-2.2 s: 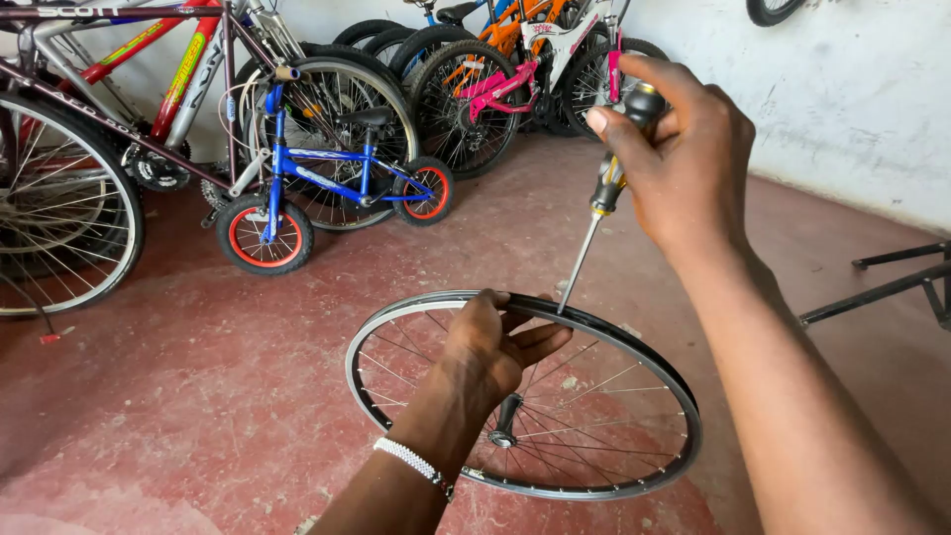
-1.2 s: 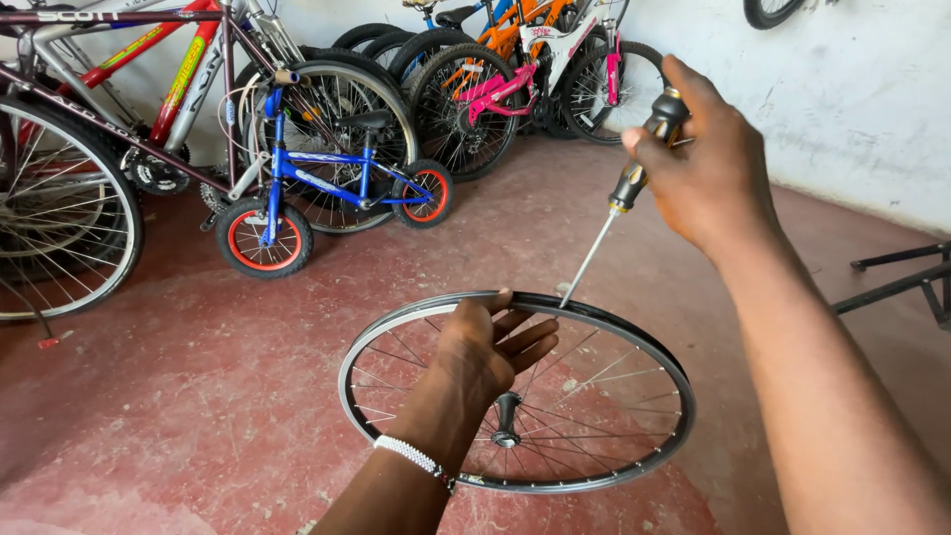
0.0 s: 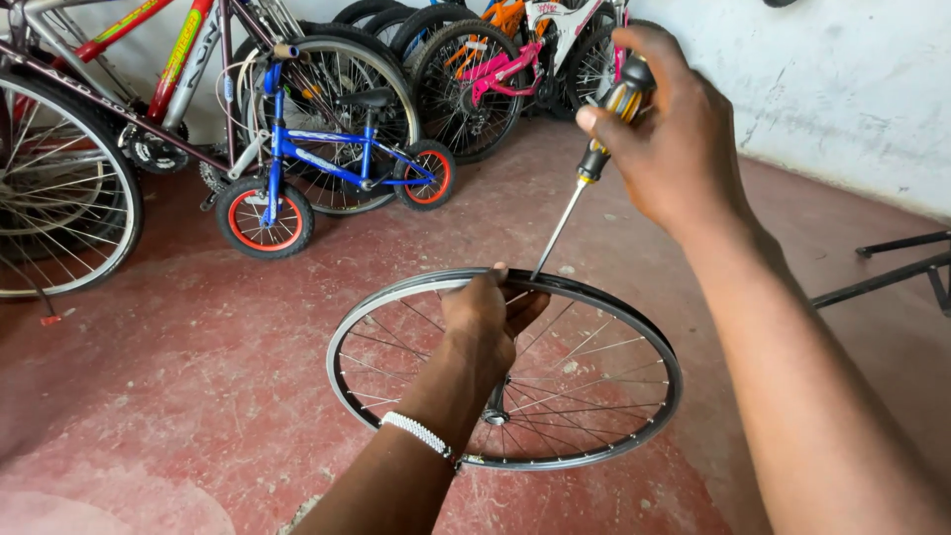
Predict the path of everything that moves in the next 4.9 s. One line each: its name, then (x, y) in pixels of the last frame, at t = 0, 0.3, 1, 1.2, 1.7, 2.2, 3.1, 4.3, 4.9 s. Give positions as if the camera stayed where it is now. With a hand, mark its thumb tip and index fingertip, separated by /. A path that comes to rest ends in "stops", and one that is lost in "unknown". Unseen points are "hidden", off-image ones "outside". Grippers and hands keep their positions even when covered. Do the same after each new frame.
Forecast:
left hand: (494, 270)/(503, 272) (499, 273)/(506, 276) (512, 273)/(519, 277) (512, 273)/(525, 279) (507, 275)/(521, 280) (511, 274)/(522, 278) (503, 275)/(514, 278) (517, 275)/(519, 279) (509, 277)/(523, 282)
right hand: (596, 125)/(619, 36) (611, 100)/(606, 18) (586, 119)/(609, 41) (629, 82)/(616, 35) (624, 80)/(623, 37) (615, 101)/(623, 39) (630, 100)/(650, 35) (594, 103)/(633, 55) (626, 142)/(586, 53)

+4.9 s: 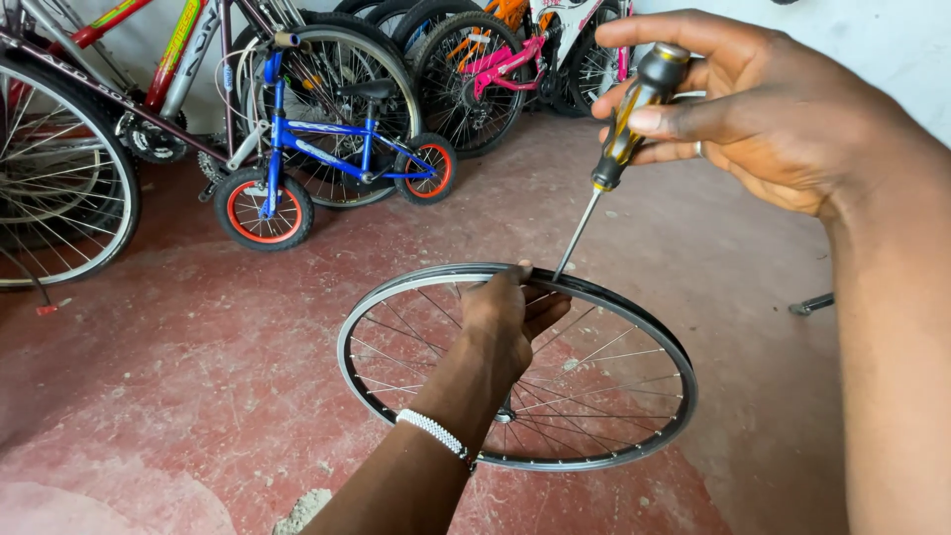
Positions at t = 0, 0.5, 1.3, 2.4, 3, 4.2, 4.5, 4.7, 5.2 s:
spoked bicycle wheel without tire: (517, 367) (500, 364) (490, 364) (501, 357) (511, 370) stops
black and yellow screwdriver: (611, 166) (622, 156) (615, 169) (575, 163) (604, 157) (590, 148) stops
left hand: (519, 267)/(532, 272) (491, 251)/(501, 269) (462, 252)/(470, 269) (495, 244)/(496, 272) (534, 268)/(531, 276) (531, 272)/(543, 269) stops
right hand: (648, 129)/(608, 35) (623, 112)/(622, 118) (618, 134)/(610, 131) (566, 138)/(574, 124) (581, 131)/(630, 124) (570, 147)/(633, 24) (583, 145)/outside (629, 74)/(630, 6) (606, 104)/(621, 2)

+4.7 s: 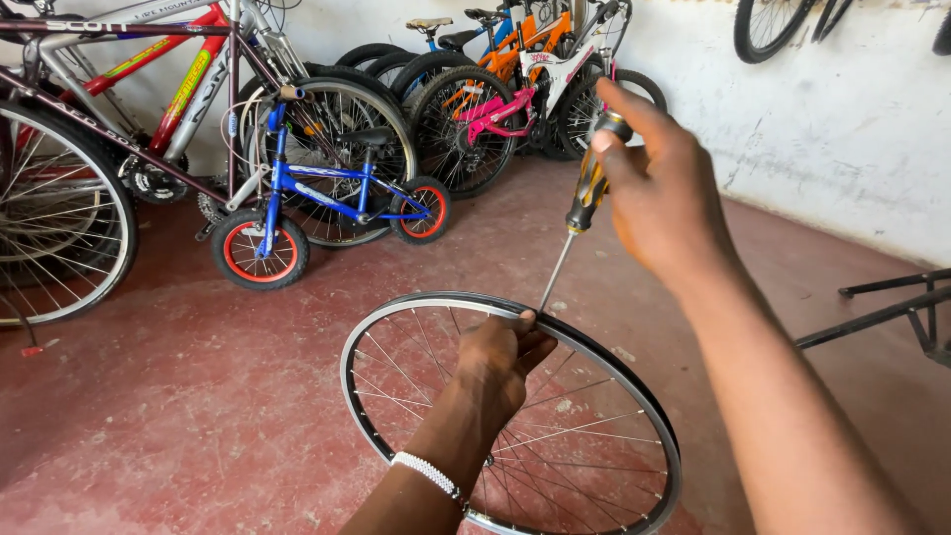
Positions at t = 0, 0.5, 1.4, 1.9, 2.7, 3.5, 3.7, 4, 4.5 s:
spoked bicycle wheel without tire: (510, 419) (506, 417) (494, 389) (494, 370) (494, 376) stops
black and yellow screwdriver: (580, 215) (575, 212) (559, 222) (588, 221) (571, 235) (582, 235) stops
left hand: (524, 317)/(533, 315) (524, 318)/(533, 319) (503, 324)/(509, 315) (495, 323)/(498, 310) (493, 325)/(505, 322) stops
right hand: (603, 147)/(602, 88) (583, 171)/(594, 86) (554, 210)/(566, 112) (594, 203)/(630, 113) (559, 212)/(605, 142) (564, 243)/(598, 199) (563, 245)/(597, 196) (559, 247)/(595, 197) (555, 245)/(591, 198)

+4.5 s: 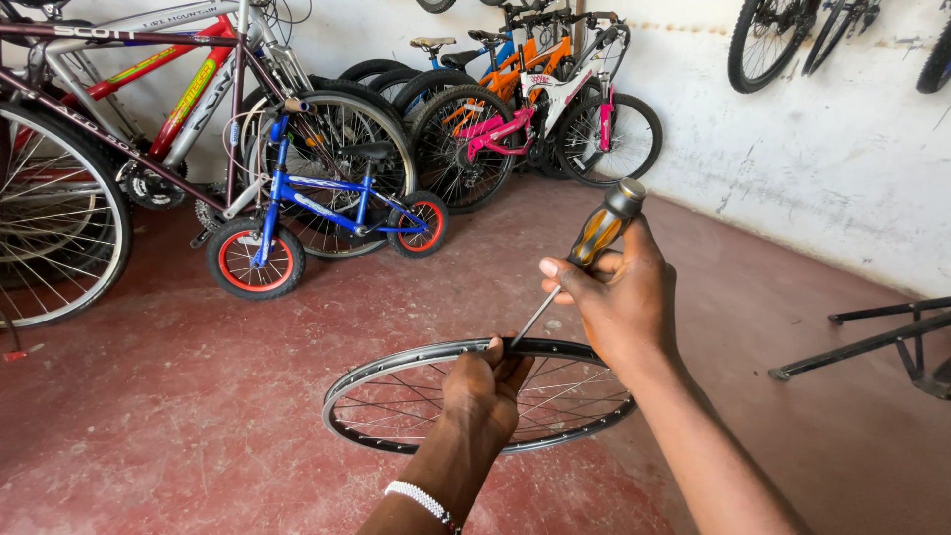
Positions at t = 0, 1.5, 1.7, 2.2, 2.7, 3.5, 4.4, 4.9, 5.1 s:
spoked bicycle wheel without tire: (483, 397) (490, 400) (490, 421) (493, 442) (505, 441) (495, 407) (486, 404) stops
black and yellow screwdriver: (575, 263) (570, 260) (570, 252) (589, 251) (598, 251) (588, 246) (555, 268) (537, 264) (542, 265)
left hand: (490, 343)/(501, 339) (510, 344)/(515, 340) (513, 338)/(519, 333) (510, 346)/(521, 342) (528, 354)/(537, 347) (493, 344)/(506, 342) (480, 343)/(490, 340) stops
right hand: (552, 270)/(589, 227) (535, 255)/(630, 144) (568, 214)/(580, 224) (592, 208)/(644, 127) (593, 208)/(634, 136) (592, 243)/(654, 132) (545, 280)/(596, 176) (541, 243)/(564, 163) (544, 233)/(569, 177)

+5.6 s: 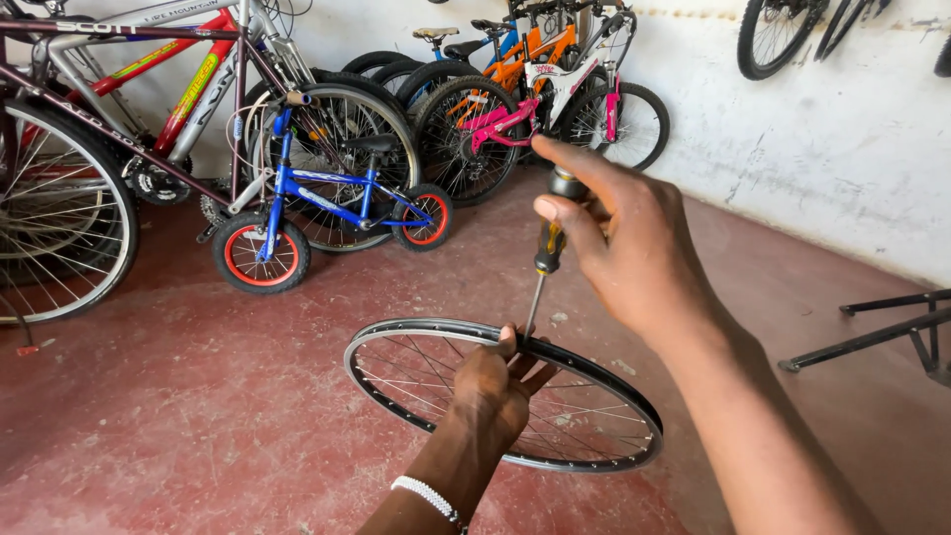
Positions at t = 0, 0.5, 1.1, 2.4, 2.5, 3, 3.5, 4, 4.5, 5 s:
spoked bicycle wheel without tire: (504, 395) (510, 398) (521, 418) (513, 419) stops
black and yellow screwdriver: (548, 253) (562, 248) (593, 233) (611, 238) (611, 236) (611, 238) (610, 235) (611, 238) (614, 235) (599, 235)
left hand: (506, 334)/(516, 329) (524, 331)/(541, 327) (536, 325)/(548, 330) (533, 328)/(544, 331) (533, 324)/(545, 330) (532, 326)/(543, 330) (537, 328)/(547, 333) (534, 328)/(544, 330) (532, 325)/(545, 331) (529, 325)/(524, 332)
right hand: (554, 211)/(538, 141) (553, 211)/(551, 141) (590, 219)/(619, 114) (642, 161)/(655, 119) (650, 174)/(650, 115) (615, 178)/(636, 132) (610, 172)/(654, 134) (633, 143)/(665, 114) (654, 151)/(663, 125) (650, 143)/(647, 129)

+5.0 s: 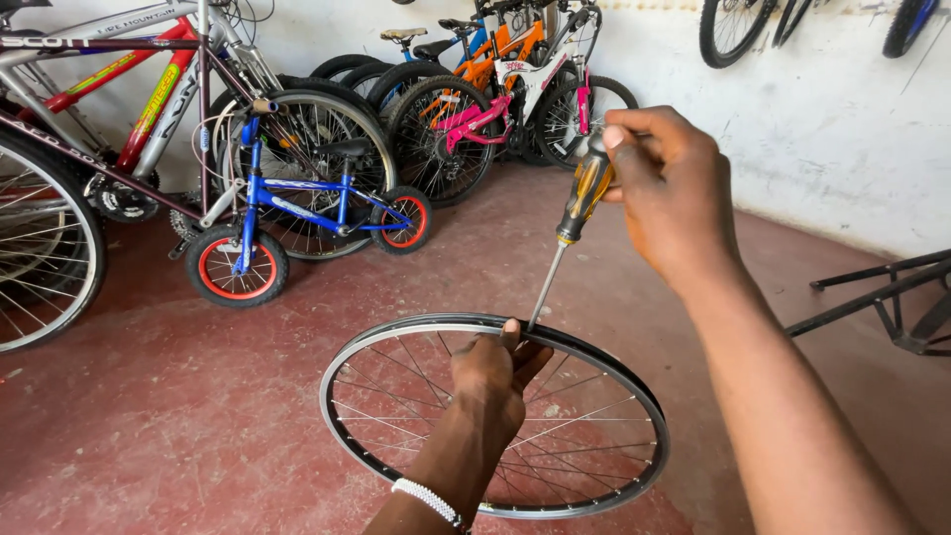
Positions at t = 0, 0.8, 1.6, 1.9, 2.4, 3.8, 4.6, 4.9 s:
black and yellow screwdriver: (569, 229) (584, 234) (585, 235) (572, 233) (586, 236) (585, 252) (570, 247) (565, 244)
left hand: (509, 323)/(505, 330) (506, 325)/(520, 329) (514, 327)/(525, 331) (515, 329)/(525, 331) (510, 327)/(522, 330) (456, 325)/(443, 324) (467, 322)/(448, 319) (455, 325)/(461, 323)
right hand: (613, 136)/(609, 122) (604, 162)/(609, 135) (577, 156)/(607, 134) (568, 185)/(579, 140) (595, 199)/(598, 139) (590, 208)/(623, 188) (563, 214)/(605, 168) (557, 217)/(599, 118)

